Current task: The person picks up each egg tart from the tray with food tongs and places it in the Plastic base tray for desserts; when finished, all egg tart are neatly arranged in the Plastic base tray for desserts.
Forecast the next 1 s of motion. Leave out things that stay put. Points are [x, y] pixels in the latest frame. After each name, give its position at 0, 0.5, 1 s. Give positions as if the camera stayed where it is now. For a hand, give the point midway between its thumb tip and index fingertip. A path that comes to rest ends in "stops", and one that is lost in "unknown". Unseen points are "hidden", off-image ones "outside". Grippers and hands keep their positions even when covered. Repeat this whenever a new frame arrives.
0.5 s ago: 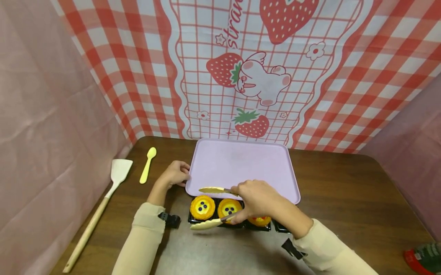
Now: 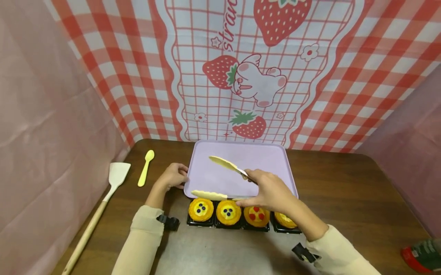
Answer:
food tongs with yellow tips: [231, 182] [292, 166] [325, 175]
right hand: [240, 190] [295, 177] [324, 185]

